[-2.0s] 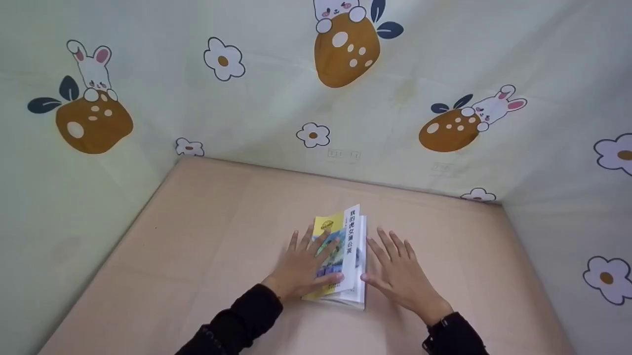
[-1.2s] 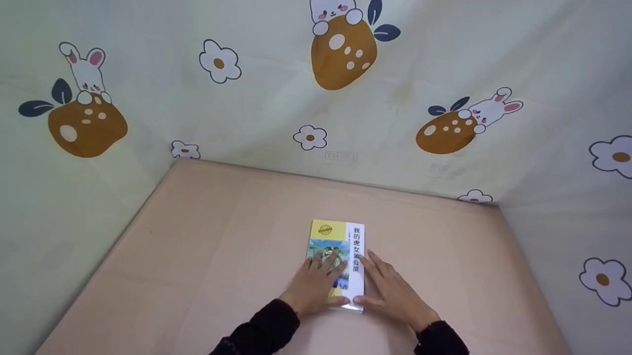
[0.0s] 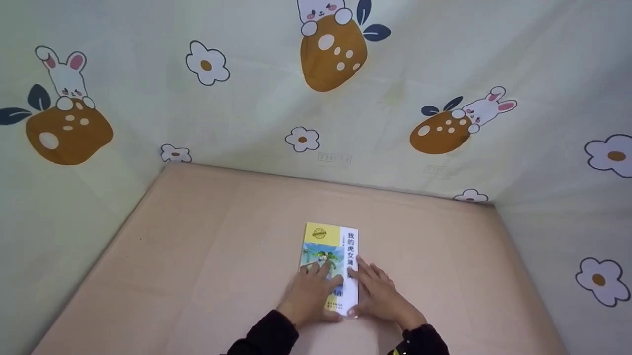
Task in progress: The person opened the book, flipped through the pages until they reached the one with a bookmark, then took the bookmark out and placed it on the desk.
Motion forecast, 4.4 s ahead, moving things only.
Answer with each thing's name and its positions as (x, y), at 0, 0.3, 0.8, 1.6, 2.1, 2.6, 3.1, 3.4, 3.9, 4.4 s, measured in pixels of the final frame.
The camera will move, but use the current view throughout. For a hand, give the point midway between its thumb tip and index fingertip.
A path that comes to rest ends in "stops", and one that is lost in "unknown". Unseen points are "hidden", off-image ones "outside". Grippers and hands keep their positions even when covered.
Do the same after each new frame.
paperback book with yellow and white cover: (330, 268) (330, 268) (329, 267) (329, 268) (329, 268) (329, 267) (311, 263) stops
left hand: (337, 302) (337, 301) (337, 300) (333, 287) (331, 272) (308, 243) (310, 273) (310, 272) (323, 285) (329, 294)
right hand: (344, 293) (345, 293) (343, 291) (342, 281) (347, 279) (341, 285) (340, 285) unknown

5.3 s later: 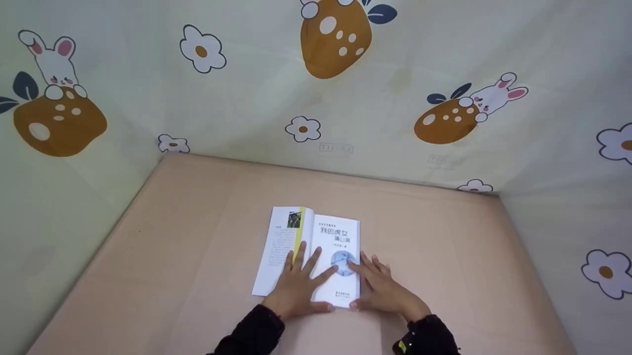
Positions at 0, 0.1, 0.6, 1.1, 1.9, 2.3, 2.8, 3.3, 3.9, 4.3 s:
left hand: (331, 290) (331, 290) (332, 289) (331, 286) (319, 273) (301, 261) (278, 266) (269, 281) (260, 286) (264, 270)

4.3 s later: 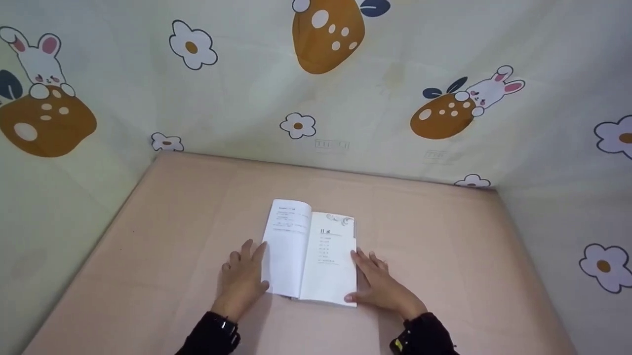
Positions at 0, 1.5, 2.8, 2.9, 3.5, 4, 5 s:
left hand: (260, 269) (312, 277) (314, 277) (314, 278) (316, 280) (312, 273) (280, 260)

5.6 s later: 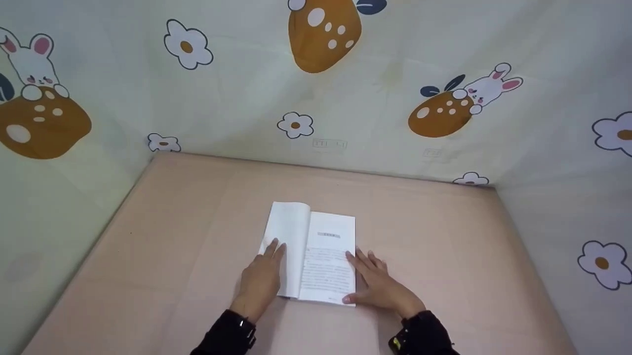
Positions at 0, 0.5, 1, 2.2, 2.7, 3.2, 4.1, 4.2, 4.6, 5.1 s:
left hand: (273, 262) (275, 262) (290, 268) (320, 277) (320, 278) (323, 281) (301, 271) (300, 269) (293, 265) (272, 262)

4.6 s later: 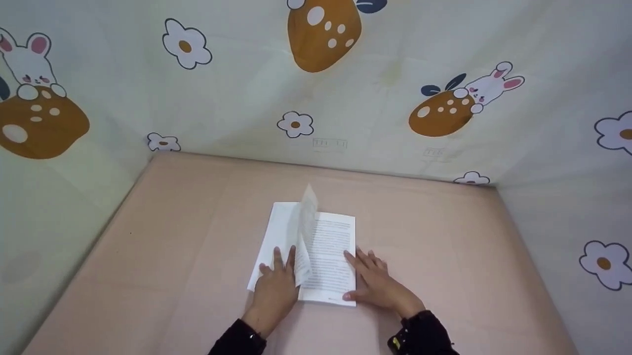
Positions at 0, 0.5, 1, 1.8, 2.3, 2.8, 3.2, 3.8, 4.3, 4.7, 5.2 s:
left hand: (293, 265) (271, 263) (277, 262) (284, 263) (306, 262) (318, 273) (319, 275) (320, 280) (319, 281) (317, 274) (309, 271)

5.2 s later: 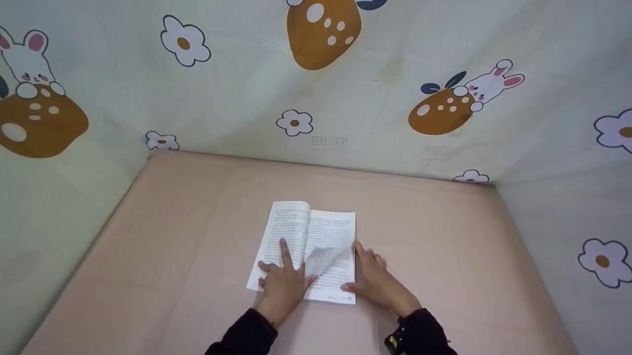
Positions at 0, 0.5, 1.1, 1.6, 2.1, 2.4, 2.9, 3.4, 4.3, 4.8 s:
left hand: (309, 270) (290, 268) (268, 263) (275, 264) (295, 264) (307, 265) (317, 273) (317, 273) (318, 273) (316, 280)
right hand: (344, 266) (342, 268) (341, 269) (340, 271) (341, 274) (341, 276) (343, 279) (343, 279) (343, 277) (340, 275)

